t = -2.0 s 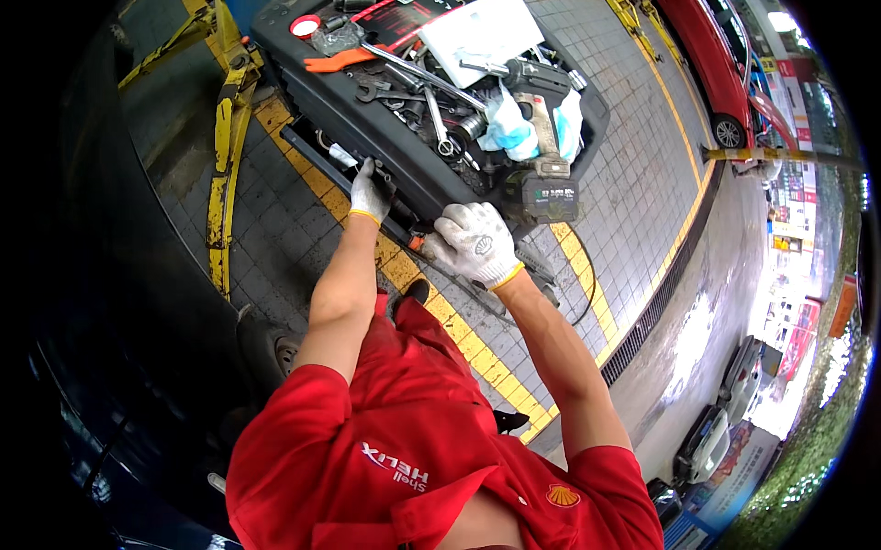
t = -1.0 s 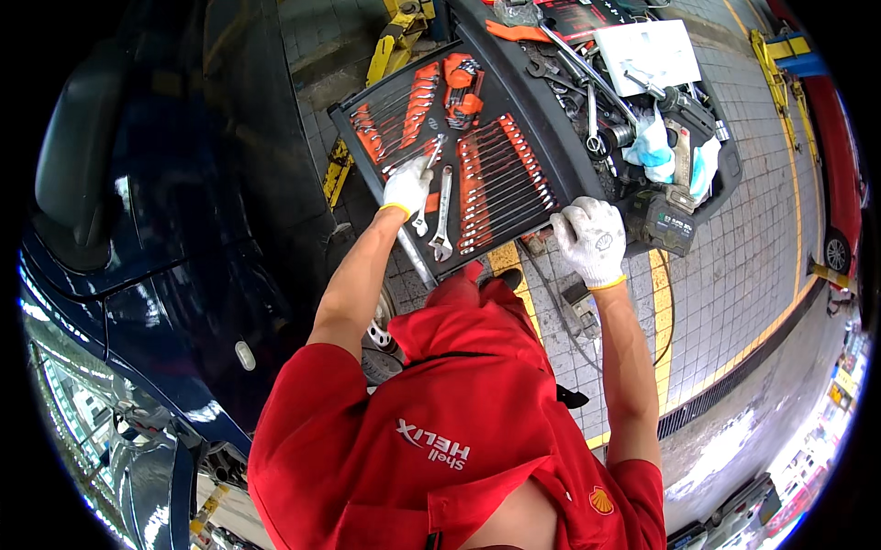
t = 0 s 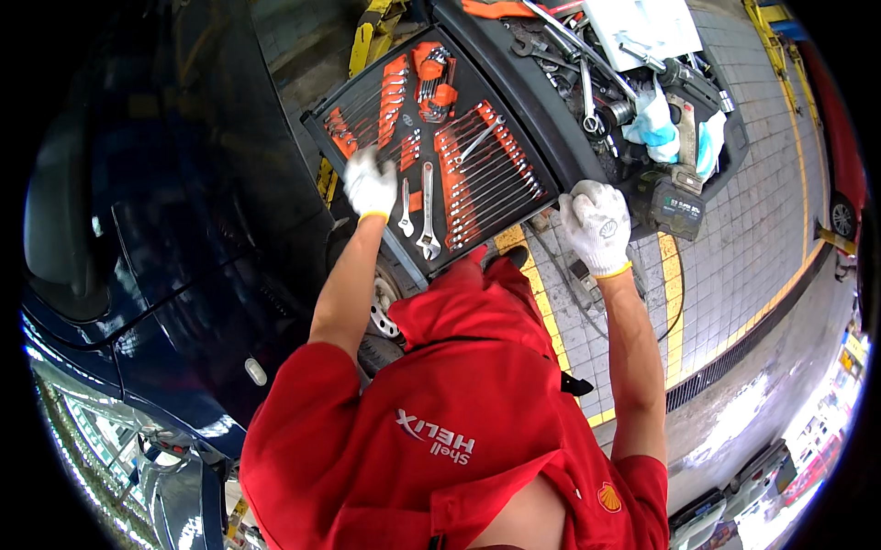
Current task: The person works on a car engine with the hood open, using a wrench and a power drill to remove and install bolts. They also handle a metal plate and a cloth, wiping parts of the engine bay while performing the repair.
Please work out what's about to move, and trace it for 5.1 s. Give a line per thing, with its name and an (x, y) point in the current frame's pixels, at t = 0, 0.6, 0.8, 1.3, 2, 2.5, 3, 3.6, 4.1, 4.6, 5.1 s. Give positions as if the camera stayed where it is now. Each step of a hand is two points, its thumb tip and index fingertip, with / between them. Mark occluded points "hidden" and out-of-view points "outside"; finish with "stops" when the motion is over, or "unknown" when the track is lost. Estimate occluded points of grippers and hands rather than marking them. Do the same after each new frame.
tool drawer with wrenches in orange racks: (429, 151) (467, 121) (471, 93) hidden hidden hidden hidden hidden hidden hidden hidden
tool drawer with socket set: hidden hidden hidden (471, 109) (432, 144) stops
ratchet wrench with dark handle: hidden hidden hidden (468, 106) (390, 163) (427, 179) (527, 242) (544, 285) (567, 288) (570, 305) (599, 388)
short metal socket: hidden hidden hidden (449, 87) (370, 148) (411, 144) (525, 213) (518, 259) (410, 96) hidden hidden
long chrome socket: hidden hidden hidden hidden hidden hidden hidden hidden hidden (412, 70) (572, 318)
left hand: (387, 160)/(373, 148) (486, 138)/(455, 127) (524, 119)/(546, 131) (466, 150)/(488, 153) (406, 163)/(382, 154) (428, 200)/(401, 153) (501, 234)/(508, 205) (523, 261)/(524, 243) (407, 107)/(411, 88) (409, 93)/(401, 79) (570, 327)/(578, 309)
right hand: (564, 197)/(578, 208) (557, 206)/(573, 210) (557, 204)/(575, 210) (550, 204)/(571, 208) (555, 201)/(572, 205) (502, 210)/(503, 187) (530, 233)/(515, 234) (540, 270)/(526, 282) (570, 269)/(554, 282) (589, 285)/(556, 295) (618, 370)/(587, 366)

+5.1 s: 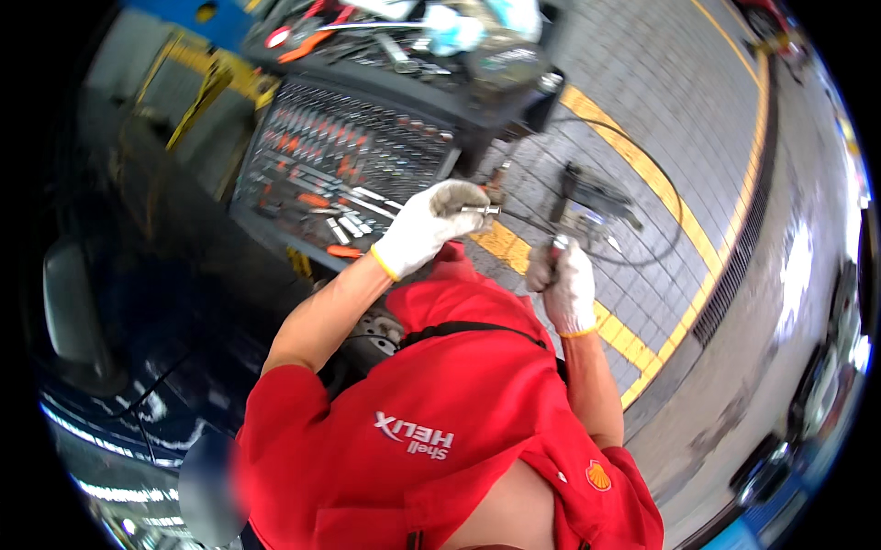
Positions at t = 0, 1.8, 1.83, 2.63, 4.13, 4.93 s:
ratchet wrench with dark handle: (555, 261) (584, 545) outside outside (262, 507) (256, 510)
long chrome socket: (479, 210) (589, 542) (583, 546) outside (255, 515) (250, 515)
left hand: (478, 217)/(483, 201) (596, 545)/(593, 538) (590, 549)/(587, 542) outside outside outside
right hand: (571, 237)/(542, 255) (580, 549)/(580, 541) outside/(577, 546) outside (264, 520)/(260, 510) (253, 517)/(256, 516)

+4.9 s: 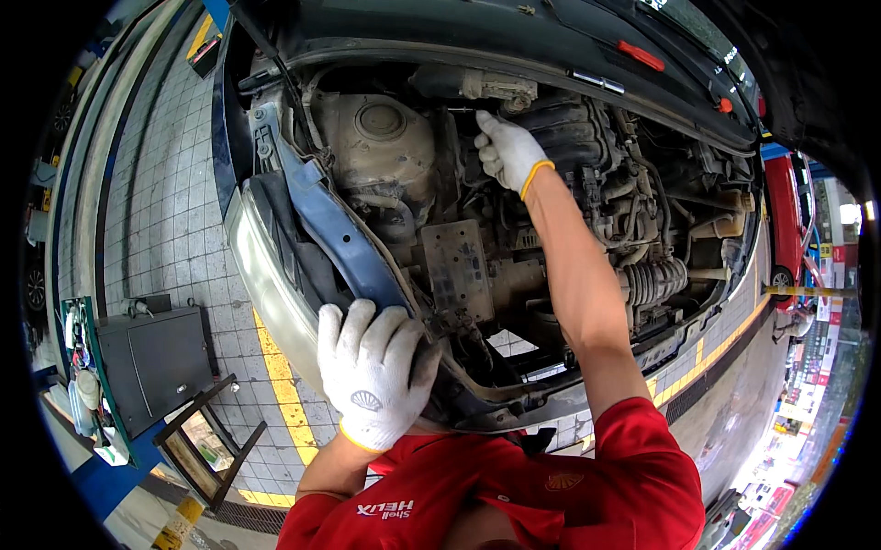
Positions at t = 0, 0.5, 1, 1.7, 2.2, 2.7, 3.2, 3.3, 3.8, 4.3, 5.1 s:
ratchet wrench with dark handle: (485, 124) (477, 127) (453, 128) (456, 125) (458, 122) hidden hidden hidden (464, 122) stops
left hand: (424, 350)/(417, 328) (435, 340)/(439, 316) (447, 117)/(432, 109) (431, 111)/(432, 92) (436, 104)/(437, 83) (426, 108)/(426, 93) (445, 109)/(440, 87) (448, 111)/(442, 90) (447, 109)/(443, 94) (447, 113)/(449, 89) (445, 113)/(443, 92)
right hand: (482, 117)/(478, 124) (478, 129)/(483, 125) (447, 145)/(455, 136) (456, 148)/(456, 147) (464, 140)/(455, 141) (465, 137)/(465, 134) (484, 132)/(466, 129) (491, 134)/(466, 130) (457, 140)/(447, 142) (459, 141)/(452, 144) (457, 158)/(461, 137)

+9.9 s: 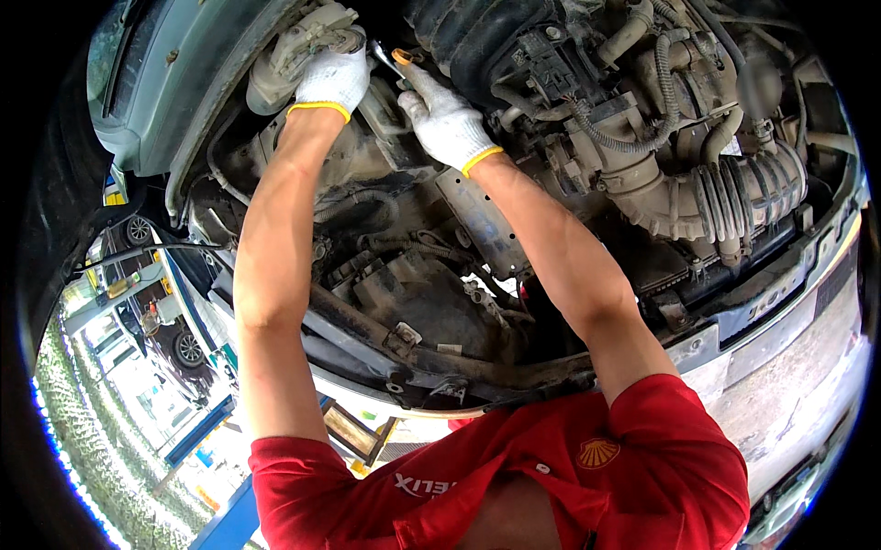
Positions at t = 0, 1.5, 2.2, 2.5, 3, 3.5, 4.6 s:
ratchet wrench with dark handle: (391, 65) (384, 55) (386, 53) (393, 55) (407, 76) (401, 83) (404, 73)
long chrome socket: hidden (371, 50) (372, 50) (371, 57) (387, 77) hidden hidden
left hand: (362, 55)/(354, 41) (370, 58)/(356, 46) (348, 63)/(351, 51) (343, 64)/(352, 49) (340, 66)/(353, 48) (346, 60)/(333, 61) (353, 51)/(344, 55)
right hand: (404, 95)/(404, 62) (377, 65)/(393, 49) (377, 80)/(380, 72) (384, 71)/(388, 60) (395, 74)/(421, 52) (397, 84)/(416, 68) (389, 82)/(395, 88)

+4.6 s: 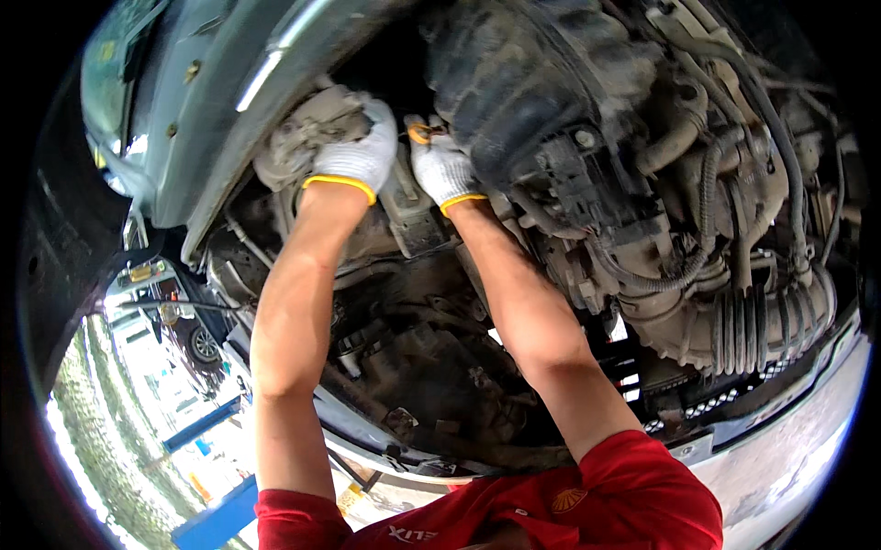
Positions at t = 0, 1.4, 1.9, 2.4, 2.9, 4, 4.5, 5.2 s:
ratchet wrench with dark handle: (432, 131) hidden (449, 153) (440, 131) (441, 138) hidden (459, 139) (427, 141)
left hand: (376, 111)/(368, 112) (423, 192)/(421, 165) (428, 133)/(427, 131) (417, 75)/(408, 77) (426, 96)/(411, 108) (427, 116)/(415, 101) (442, 107)/(428, 95) (441, 110)/(431, 100)
right hand: (416, 139)/(423, 145) (433, 145)/(442, 146) (439, 145)/(456, 133) (430, 137)/(448, 120) (427, 143)/(434, 135) (409, 138)/(410, 147) (457, 152)/(479, 133) (445, 156)/(446, 142)

